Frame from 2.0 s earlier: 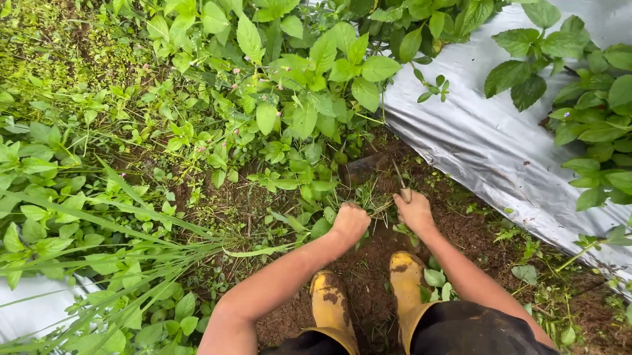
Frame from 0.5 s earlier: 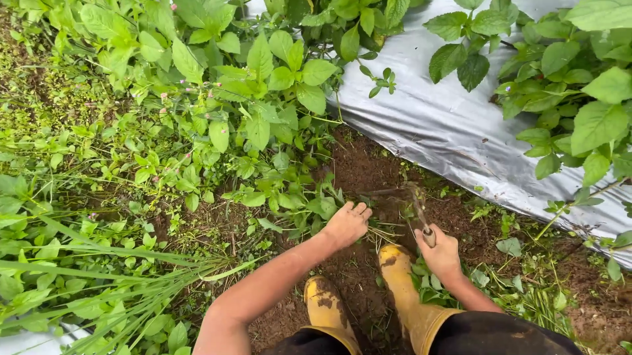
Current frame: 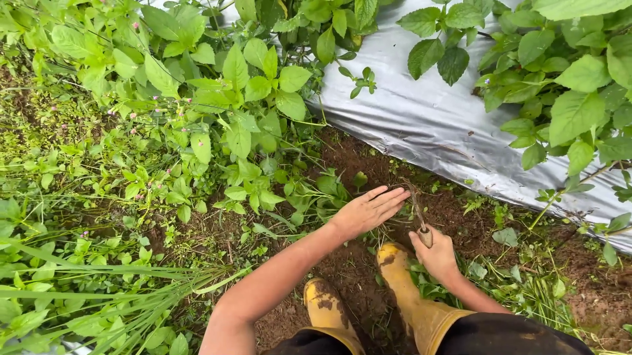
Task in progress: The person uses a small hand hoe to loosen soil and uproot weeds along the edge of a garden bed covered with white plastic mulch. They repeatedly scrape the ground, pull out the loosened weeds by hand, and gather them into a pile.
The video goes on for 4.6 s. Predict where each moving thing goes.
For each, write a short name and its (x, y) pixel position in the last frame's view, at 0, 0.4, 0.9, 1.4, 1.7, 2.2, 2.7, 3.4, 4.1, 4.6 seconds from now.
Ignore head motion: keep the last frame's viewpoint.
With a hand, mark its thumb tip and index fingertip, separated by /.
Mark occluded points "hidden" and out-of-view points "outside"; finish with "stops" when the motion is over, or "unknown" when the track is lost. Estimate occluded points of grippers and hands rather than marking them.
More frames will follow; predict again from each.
small hand hoe: (416, 207) (419, 195) (409, 178) (410, 181) (415, 187) (418, 178) (423, 183) (422, 191) (446, 188) (454, 184)
left hand: (368, 212)/(401, 203) (370, 222)/(389, 215) (373, 233)/(381, 213) (377, 234)/(381, 221) (375, 231)/(377, 220) (375, 234)/(378, 222) (376, 230)/(380, 220) (375, 237)/(376, 228) (378, 152)/(368, 147) (367, 172)/(365, 176)
right hand: (414, 234)/(419, 250) (416, 221)/(422, 234) (418, 199)/(425, 211) (420, 203)/(426, 211) (423, 209)/(431, 217) (422, 204)/(428, 217) (430, 205)/(433, 218) (431, 215)/(434, 229) (439, 209)/(444, 227) (440, 203)/(443, 219)

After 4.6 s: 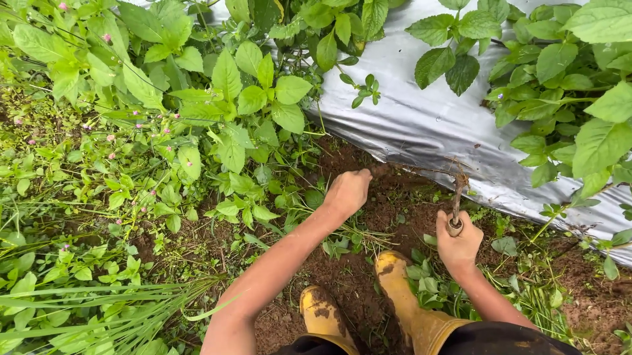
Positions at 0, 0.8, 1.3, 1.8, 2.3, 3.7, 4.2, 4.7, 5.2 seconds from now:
small hand hoe: (458, 194) (461, 184) (462, 181) (459, 193) (450, 192) (406, 182) (297, 200) (411, 208) (353, 179)
bunch of leafy weeds: (306, 205) (306, 205) (306, 205) (306, 205) (306, 205) (323, 215) (334, 233) (398, 233) (396, 233)
left hand: (369, 180)/(367, 183) (375, 157)/(368, 172) (368, 162)/(371, 175) (365, 164)/(362, 176) (357, 180)/(353, 191) (342, 230)/(336, 240) (352, 252)/(349, 235) (385, 268)/(400, 243) (348, 278)/(347, 270)
right hand: (443, 212)/(447, 230) (444, 207)/(448, 224) (444, 206)/(447, 221) (444, 216)/(447, 232) (441, 217)/(444, 234) (409, 220)/(414, 233) (325, 211)/(334, 211) (423, 233)/(435, 237) (373, 206)/(386, 207)

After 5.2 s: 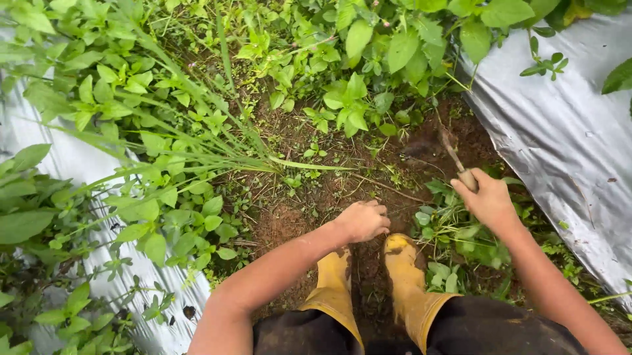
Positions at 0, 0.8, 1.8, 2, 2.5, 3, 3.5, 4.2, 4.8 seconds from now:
small hand hoe: (450, 150) (417, 129) (430, 174) (447, 163) (434, 163) (404, 163) (384, 153) (387, 127) (374, 181)
left hand: (389, 232)/(388, 227) (380, 192)/(381, 184) (373, 200)/(386, 200) (367, 209)/(380, 206) (367, 217)/(378, 215) (357, 213)/(372, 214) (361, 223)/(370, 218) (344, 231)/(351, 224) (343, 221)/(351, 216)
right hand: (454, 183)/(464, 190) (412, 138)/(405, 152) (424, 194)/(416, 208) (438, 182)/(429, 195) (424, 187)/(417, 200) (402, 191)/(395, 203) (383, 174)/(382, 190) (383, 142)/(379, 158) (379, 199)/(382, 214)

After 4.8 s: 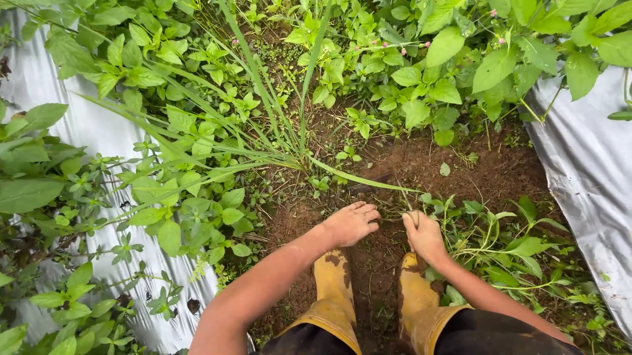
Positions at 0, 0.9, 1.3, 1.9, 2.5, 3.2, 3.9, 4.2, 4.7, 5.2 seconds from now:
small hand hoe: (404, 197) (430, 195) (402, 185) (466, 230) (455, 171) (458, 189) (457, 170) (450, 182) (461, 167) (451, 169)
left hand: (364, 233)/(372, 229) (353, 233)/(365, 233) (347, 242)/(361, 242) (386, 243)/(397, 245) (386, 239)/(398, 238) (397, 230)/(405, 228) (394, 231)/(401, 227) stops
right hand: (406, 217)/(407, 233) (431, 217)/(431, 236) (406, 206)/(407, 223) (468, 254)/(465, 265) (454, 185)/(451, 204) (455, 212)/(458, 231) (457, 186)/(455, 205) (452, 203)/(452, 219) (460, 185)/(457, 202) (451, 188)/(452, 207)

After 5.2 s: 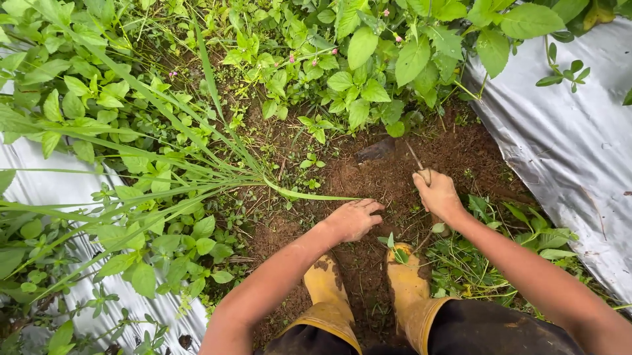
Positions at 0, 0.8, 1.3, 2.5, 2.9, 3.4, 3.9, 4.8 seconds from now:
small hand hoe: (414, 157) (421, 146) (417, 155) (451, 185) (455, 200) (388, 157) (447, 210) (344, 172)
left hand: (369, 229)/(377, 222) (369, 227)/(377, 220) (366, 228)/(373, 222) (368, 217)/(361, 200) (365, 219)/(367, 205) (368, 248)/(376, 246) (355, 250)/(364, 249) (328, 280)/(330, 271)
right hand: (417, 175)/(421, 194) (422, 161)/(424, 179) (420, 175)/(427, 192) (449, 207)/(446, 227) (453, 221)/(449, 242) (392, 177)/(395, 191) (456, 235)/(465, 258) (350, 190)/(356, 205)

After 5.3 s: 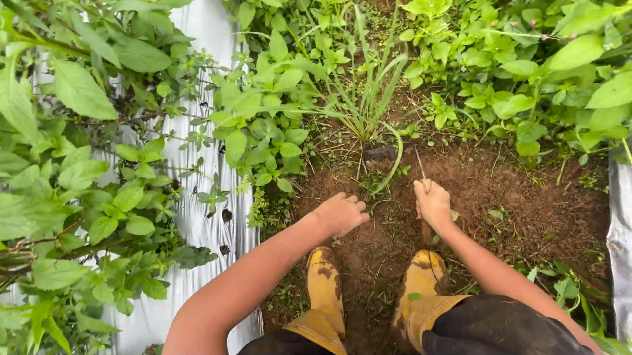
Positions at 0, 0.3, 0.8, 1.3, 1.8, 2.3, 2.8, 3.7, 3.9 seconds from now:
small hand hoe: (420, 165) (463, 141) (438, 158) (413, 158) (461, 135) (396, 135) (390, 137) (416, 121) (394, 159)
long-bladed grass clump: (363, 104) (363, 104) (363, 104) (363, 104) (363, 104) (333, 147) (346, 192) (349, 245) (333, 243)
left hand: (353, 221)/(361, 221) (381, 220)/(389, 217) (378, 224)/(383, 217) (364, 225)/(367, 220) (367, 212)/(368, 206) (385, 146)/(392, 129) (354, 183)/(351, 180) (361, 244)/(361, 235) (363, 241)/(365, 237)
right hand: (418, 183)/(418, 200) (454, 159)/(445, 172) (427, 175)/(420, 187) (407, 176)/(402, 193) (447, 149)/(441, 161) (391, 152)/(392, 174) (388, 158)/(386, 171) (404, 142)/(398, 154) (389, 179)/(388, 194)

